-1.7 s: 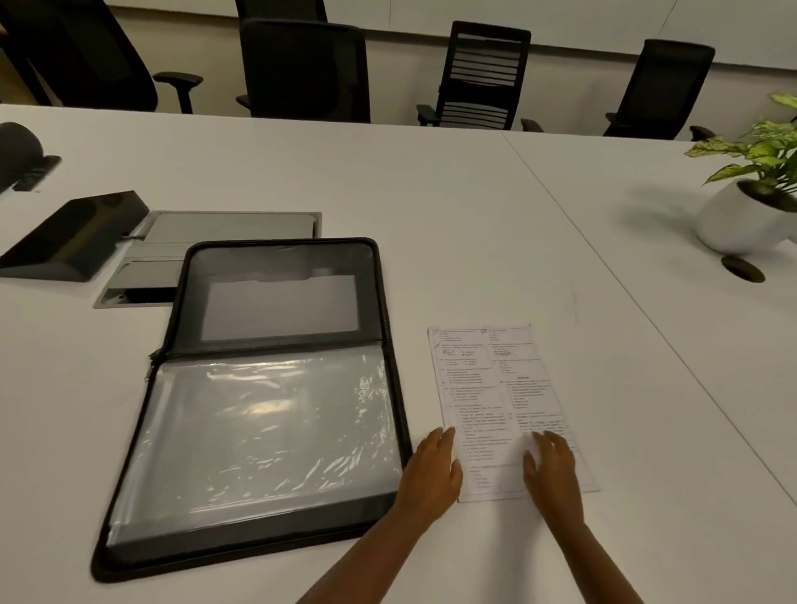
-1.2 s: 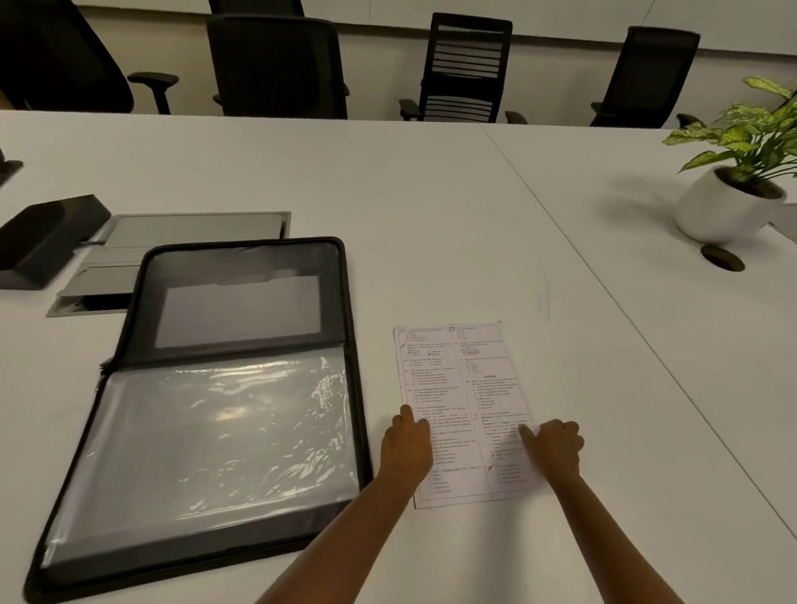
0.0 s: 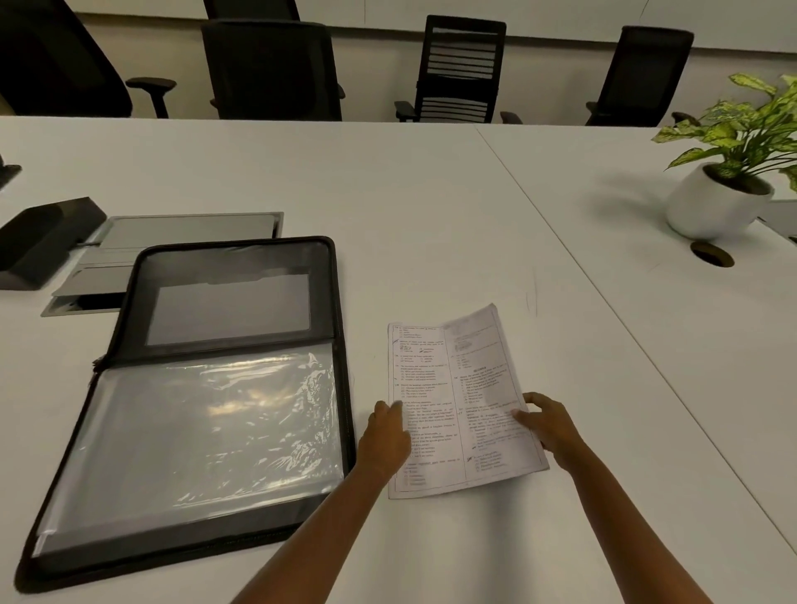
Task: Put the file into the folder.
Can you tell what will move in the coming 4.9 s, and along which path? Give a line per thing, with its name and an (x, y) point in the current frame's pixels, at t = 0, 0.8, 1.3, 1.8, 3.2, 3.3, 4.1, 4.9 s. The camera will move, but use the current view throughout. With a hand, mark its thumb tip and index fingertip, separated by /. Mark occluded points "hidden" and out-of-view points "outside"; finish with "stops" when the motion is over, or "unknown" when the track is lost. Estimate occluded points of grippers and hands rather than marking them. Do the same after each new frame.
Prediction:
printed paper document: (458, 405) (464, 332) (466, 339) (472, 349) (412, 349) (413, 355) (397, 386) (398, 392)
left hand: (406, 421)/(399, 395) (392, 336)/(383, 320) (358, 371)/(347, 346) (327, 413)/(298, 393) (337, 438)/(344, 422) (336, 440)/(342, 427) (339, 451)/(345, 446) (330, 432)/(320, 391)
right hand: (514, 412)/(510, 404) (492, 371)/(501, 348) (501, 376)/(495, 370) (490, 398)/(494, 386) (422, 386)/(430, 381) (416, 390)/(426, 384) (358, 442)/(370, 418) (488, 402)/(501, 388)

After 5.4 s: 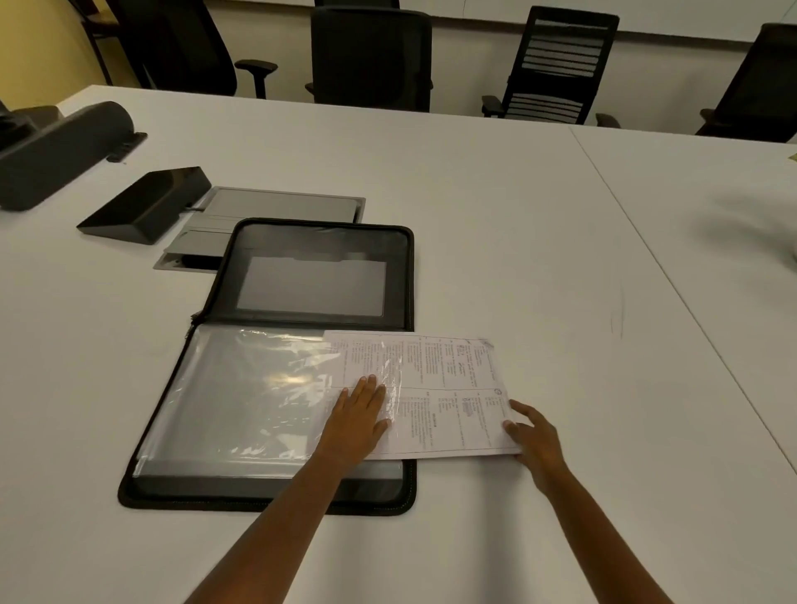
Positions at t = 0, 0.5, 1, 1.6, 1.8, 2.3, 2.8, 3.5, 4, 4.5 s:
blue zippered document folder: (296, 347) (296, 347) (296, 347) (296, 347) (294, 345) (293, 347) (295, 348) (315, 353) (323, 350) (323, 352)
printed paper document: (415, 392) (311, 389) (233, 385) (139, 380) (127, 379) outside outside outside (10, 395) (64, 390)
left hand: (388, 415)/(381, 378) (380, 415)/(377, 380) (270, 397)/(267, 366) (188, 386)/(177, 373) (188, 388)/(179, 373) (185, 395)/(175, 372) (193, 407)/(181, 375) (226, 419)/(232, 413) (214, 383)/(235, 348) (237, 398)/(246, 394)
right hand: (506, 425)/(507, 407) (434, 427)/(434, 414) (427, 404)/(413, 412) (389, 400)/(384, 413) (382, 404)/(378, 413) (357, 390)/(353, 399) (361, 402)/(403, 378) (269, 416)/(312, 387) (227, 447)/(278, 390) (283, 483)/(312, 411)

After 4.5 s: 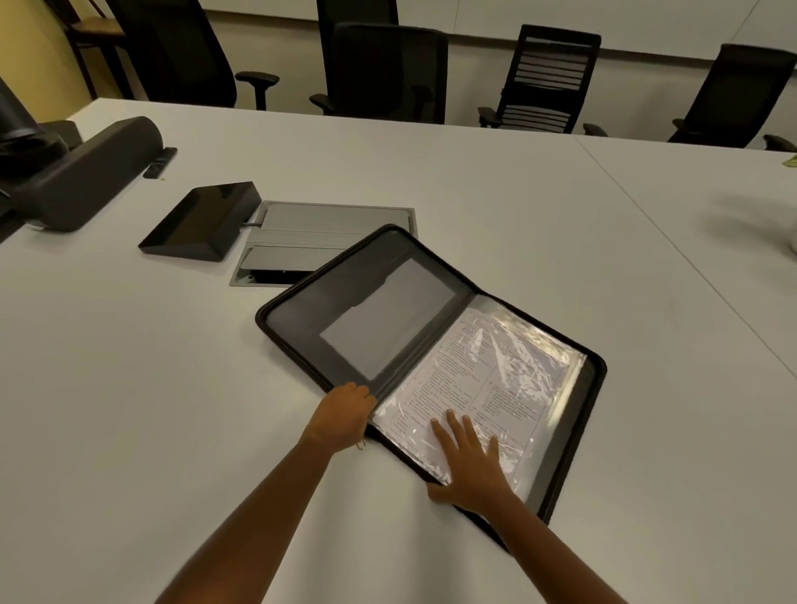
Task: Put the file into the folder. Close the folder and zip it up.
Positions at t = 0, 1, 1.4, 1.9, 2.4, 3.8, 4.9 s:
blue zippered document folder: (433, 357) (441, 378) (440, 381) (408, 383) (416, 376) (499, 384) (500, 384)
printed paper document: (479, 392) (525, 415) (525, 415) (525, 415) (525, 415) hidden hidden
left hand: (362, 408)/(365, 404) (316, 372)/(306, 332) (275, 386)/(266, 368) (236, 415)/(227, 397) (278, 290)/(286, 297) (425, 431)/(424, 416) (406, 481)/(396, 491)
right hand: (425, 485)/(436, 414) (448, 440)/(465, 397) (443, 445)/(461, 398) (417, 451)/(434, 400) (439, 401)/(447, 378) (576, 436)/(578, 426) (405, 511)/(425, 515)

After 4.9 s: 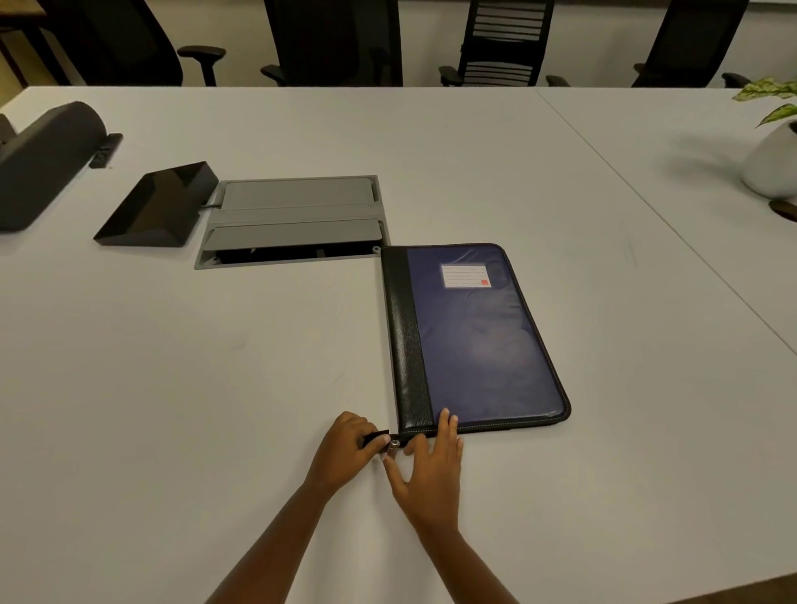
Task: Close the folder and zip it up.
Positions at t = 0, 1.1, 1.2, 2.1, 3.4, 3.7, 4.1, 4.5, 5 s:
blue zippered document folder: (467, 334) (469, 333) (469, 332) (472, 334) (468, 333) (459, 333) (438, 335) (428, 334) (421, 330)
left hand: (384, 432)/(376, 442) (380, 421)/(377, 429) (380, 421)/(377, 429) (397, 421)/(395, 405) (488, 412)/(483, 380) (457, 451)/(453, 413) (467, 428)/(452, 385) (488, 434)/(456, 374) (463, 419)/(452, 378)
right hand: (385, 458)/(404, 460) (432, 469)/(437, 465) (439, 469)/(445, 465) (541, 426)/(549, 414) (571, 398)/(574, 404) (558, 394)/(552, 395) (509, 417)/(507, 420) (490, 423)/(490, 425) (483, 390)/(490, 398)

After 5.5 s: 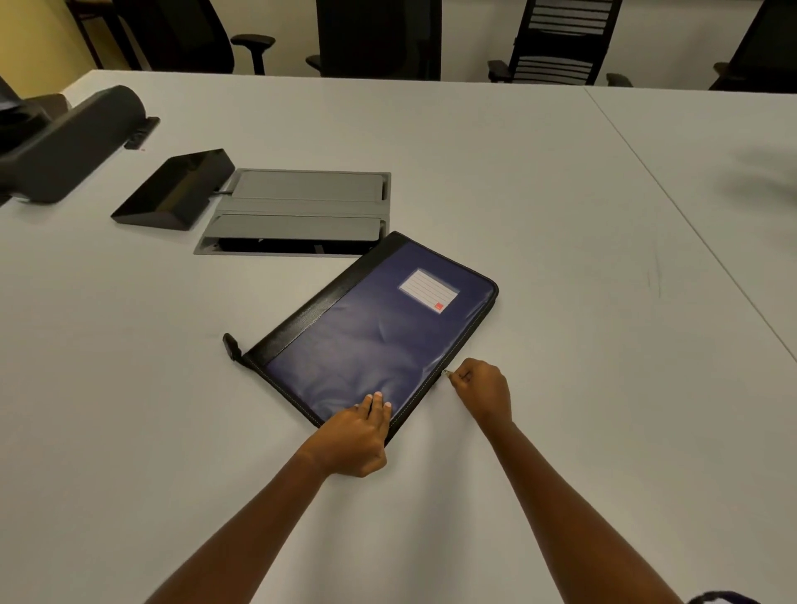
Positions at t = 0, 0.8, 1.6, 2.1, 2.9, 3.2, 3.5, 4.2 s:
blue zippered document folder: (377, 333) (358, 346) (355, 351) (350, 355) (339, 360) stops
left hand: (382, 444)/(383, 397) (409, 397)/(391, 352) (373, 407)/(378, 370) (389, 407)/(382, 367) (424, 407)/(441, 382) (393, 464)/(412, 424) (430, 444)/(421, 425) (386, 345)/(376, 285)
right hand: (451, 371)/(457, 379) (414, 397)/(419, 400) (491, 364)/(494, 374) (483, 381)/(489, 394) (482, 397)/(486, 409) (470, 370)/(477, 381) (465, 360)/(470, 364) (465, 358)/(467, 360)

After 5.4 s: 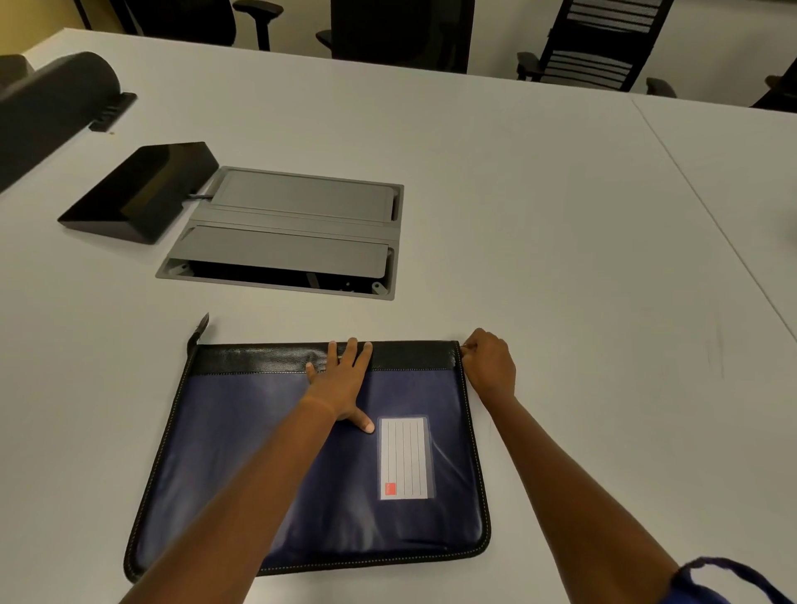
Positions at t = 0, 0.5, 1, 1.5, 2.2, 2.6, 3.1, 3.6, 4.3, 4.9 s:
blue zippered document folder: (318, 451) (318, 450) (320, 452) (317, 456) (379, 469) (419, 453) (421, 450) (425, 460) (350, 430) (322, 436)
left hand: (367, 429)/(365, 341) (373, 417)/(352, 365) (283, 465)/(268, 403) (235, 458)/(199, 426) (271, 531)/(272, 494) (378, 534)/(344, 492) (341, 395)/(327, 352) (338, 403)/(321, 398) (238, 427)/(238, 441) (204, 455)/(193, 459)
right hand: (474, 353)/(468, 351) (475, 384)/(466, 383) (478, 463)/(481, 454) (483, 513)/(476, 522) (519, 485)/(550, 475) (476, 509)/(507, 501) (489, 509)/(516, 504) (509, 512)/(517, 493) (450, 430)/(459, 410) (419, 428)/(408, 412)

